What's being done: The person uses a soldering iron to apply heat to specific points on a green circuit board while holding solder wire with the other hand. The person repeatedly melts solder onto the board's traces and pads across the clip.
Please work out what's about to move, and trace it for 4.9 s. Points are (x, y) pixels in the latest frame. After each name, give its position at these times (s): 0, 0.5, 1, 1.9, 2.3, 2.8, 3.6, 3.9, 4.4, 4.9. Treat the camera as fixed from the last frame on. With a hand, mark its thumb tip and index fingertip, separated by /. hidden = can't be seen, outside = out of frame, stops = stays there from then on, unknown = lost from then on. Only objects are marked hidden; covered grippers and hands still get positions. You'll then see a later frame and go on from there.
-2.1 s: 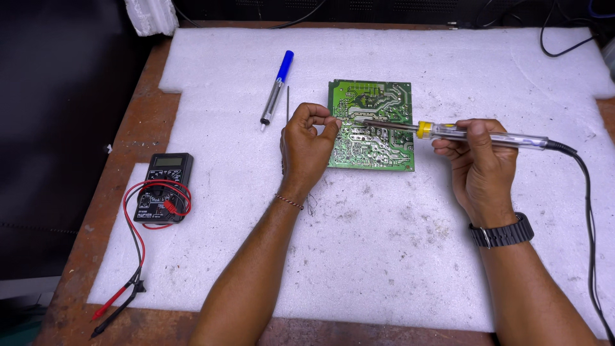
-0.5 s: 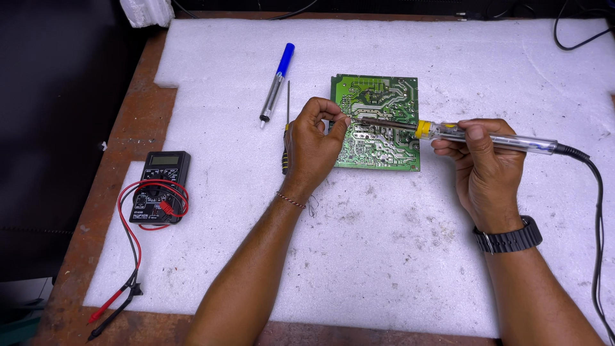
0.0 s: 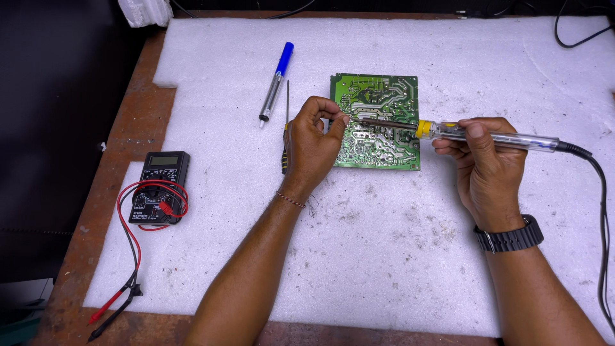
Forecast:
soldering iron with yellow collar: (451, 133) (452, 133) (466, 126) (465, 127) (464, 127) (465, 126) (455, 133) (448, 129) (455, 130) (464, 129)
short piece of solder wire: (353, 118) (352, 119) (353, 105) (354, 111) hidden hidden hidden hidden hidden hidden
left hand: (347, 117)/(339, 115) (347, 117)/(338, 116) (347, 103)/(339, 101) (343, 112)/(345, 108) (331, 126)/(351, 109) (330, 126)/(345, 118) (314, 113)/(327, 104) (303, 106)/(318, 94) (318, 108)/(325, 97) (319, 111)/(327, 99)
right hand: (473, 126)/(466, 125) (473, 126)/(468, 125) (492, 118)/(484, 122) (491, 119)/(483, 122) (491, 118)/(481, 121) (491, 118)/(483, 121) (478, 121)/(473, 125) (472, 129)/(463, 122) (476, 124)/(471, 123) (490, 117)/(482, 122)

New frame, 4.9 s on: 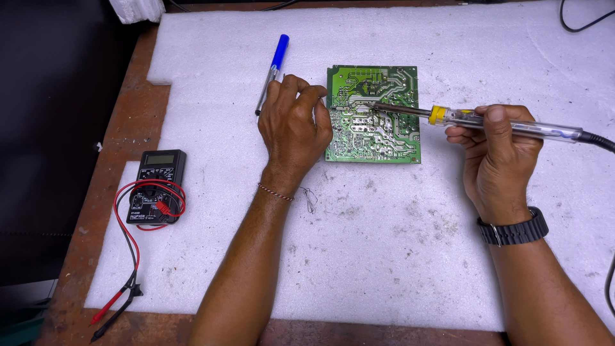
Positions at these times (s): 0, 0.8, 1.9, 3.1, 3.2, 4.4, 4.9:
soldering iron with yellow collar: (466, 119) (469, 120) (472, 112) (519, 101) stops
left hand: (316, 104)/(323, 92) (321, 109)/(330, 98) (340, 104)/(344, 92) (342, 98)/(345, 102) (346, 99)/(349, 100) (351, 95)/(352, 103) (355, 88)/(368, 90)
right hand: (493, 107)/(485, 112) (499, 107)/(492, 114) (503, 105)/(490, 105) (555, 95)/(541, 99) stops

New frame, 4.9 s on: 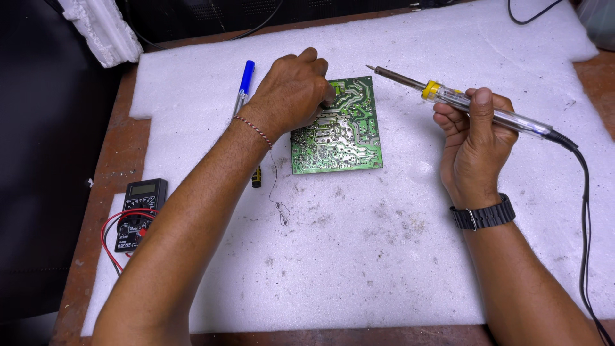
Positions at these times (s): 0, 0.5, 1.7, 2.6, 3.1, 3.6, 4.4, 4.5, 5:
soldering iron with yellow collar: (455, 100) (457, 99) (438, 110) (411, 106) (420, 102) (419, 102) (407, 110) (405, 110) (415, 112)
short piece of solder wire: hidden hidden (280, 142) (335, 157) (369, 141) (384, 134) (391, 147) (392, 148) (397, 148)
left hand: (315, 103)/(327, 103) (306, 108)/(318, 110) (274, 147)/(270, 143) (327, 158)/(326, 147) (361, 147)/(360, 143) (377, 136)/(373, 133) (381, 146)/(389, 147) stops
right hand: (484, 91)/(473, 95) (486, 90)/(477, 95) (470, 94)/(454, 104) (434, 113)/(433, 104) (443, 111)/(438, 96) (406, 123)/(430, 108) (408, 142)/(424, 112) (404, 149)/(422, 114) (411, 144)/(432, 115)

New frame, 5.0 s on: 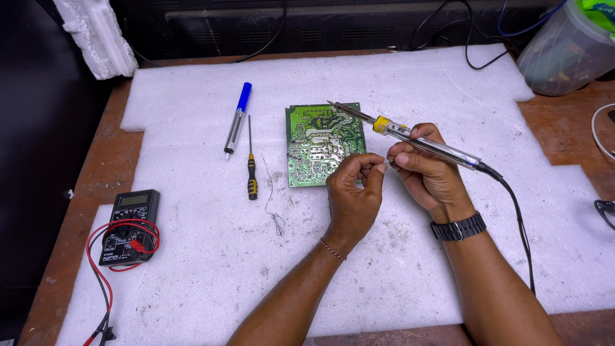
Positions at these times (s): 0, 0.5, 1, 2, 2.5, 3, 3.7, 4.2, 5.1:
soldering iron with yellow collar: (402, 134) (401, 133) (401, 132) (405, 134) (401, 136) (404, 134) (405, 129) (424, 126) (413, 132)
short piece of solder wire: (388, 162) (393, 165) (385, 163) (391, 171) (389, 168) (388, 169) (390, 169) (350, 159) (289, 144)
left hand: (377, 162)/(383, 160) (388, 167)/(390, 164) (376, 166)/(380, 166) (383, 175)/(386, 176) (380, 172)/(383, 172) (378, 173)/(380, 176) (381, 174)/(383, 174) (319, 147)/(320, 142) (275, 151)/(281, 142)
right hand: (399, 160)/(416, 137) (400, 156)/(418, 136) (396, 156)/(415, 136) (401, 159)/(420, 139) (398, 158)/(414, 140) (401, 156)/(417, 138) (405, 150)/(419, 132) (466, 120)/(431, 115) (427, 127)/(417, 123)

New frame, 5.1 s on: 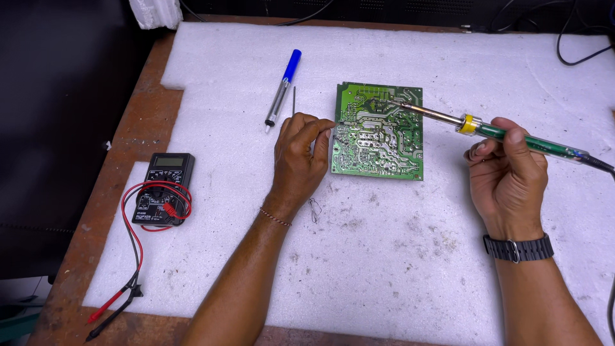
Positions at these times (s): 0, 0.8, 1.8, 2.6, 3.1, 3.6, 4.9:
soldering iron with yellow collar: (490, 132) (468, 140) (452, 147) stops
right hand: (512, 128)/(497, 121) (487, 134)/(472, 132) (463, 141)/(454, 137) (463, 139)/(454, 135) (468, 137)/(458, 135) (464, 139)/(454, 136) (464, 141)/(456, 136)

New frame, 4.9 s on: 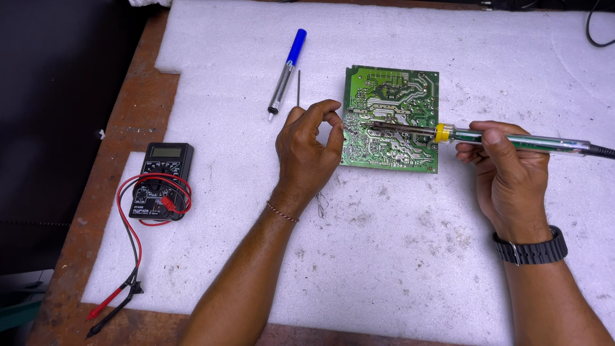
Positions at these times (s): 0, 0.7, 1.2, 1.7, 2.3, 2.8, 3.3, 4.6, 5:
soldering iron with yellow collar: (472, 136) (472, 136) (471, 136) (473, 136) (489, 140) (507, 138) (496, 140) (501, 140) (494, 139)
short piece of solder wire: (352, 126) (352, 125) (353, 125) (353, 126) (357, 131) (367, 130) stops
left hand: (335, 124)/(338, 107) (335, 126)/(340, 108) (336, 126)/(341, 108) (337, 125)/(344, 111) (341, 129)/(347, 118) (352, 132)/(357, 116) (355, 135)/(362, 119) stops
right hand: (486, 131)/(476, 126) (488, 130)/(477, 127) (487, 132)/(476, 128) (489, 130)/(478, 126) (510, 130)/(499, 133) (537, 128)/(521, 135) (519, 128)/(508, 138) (529, 127)/(512, 135) (518, 126)/(508, 136)

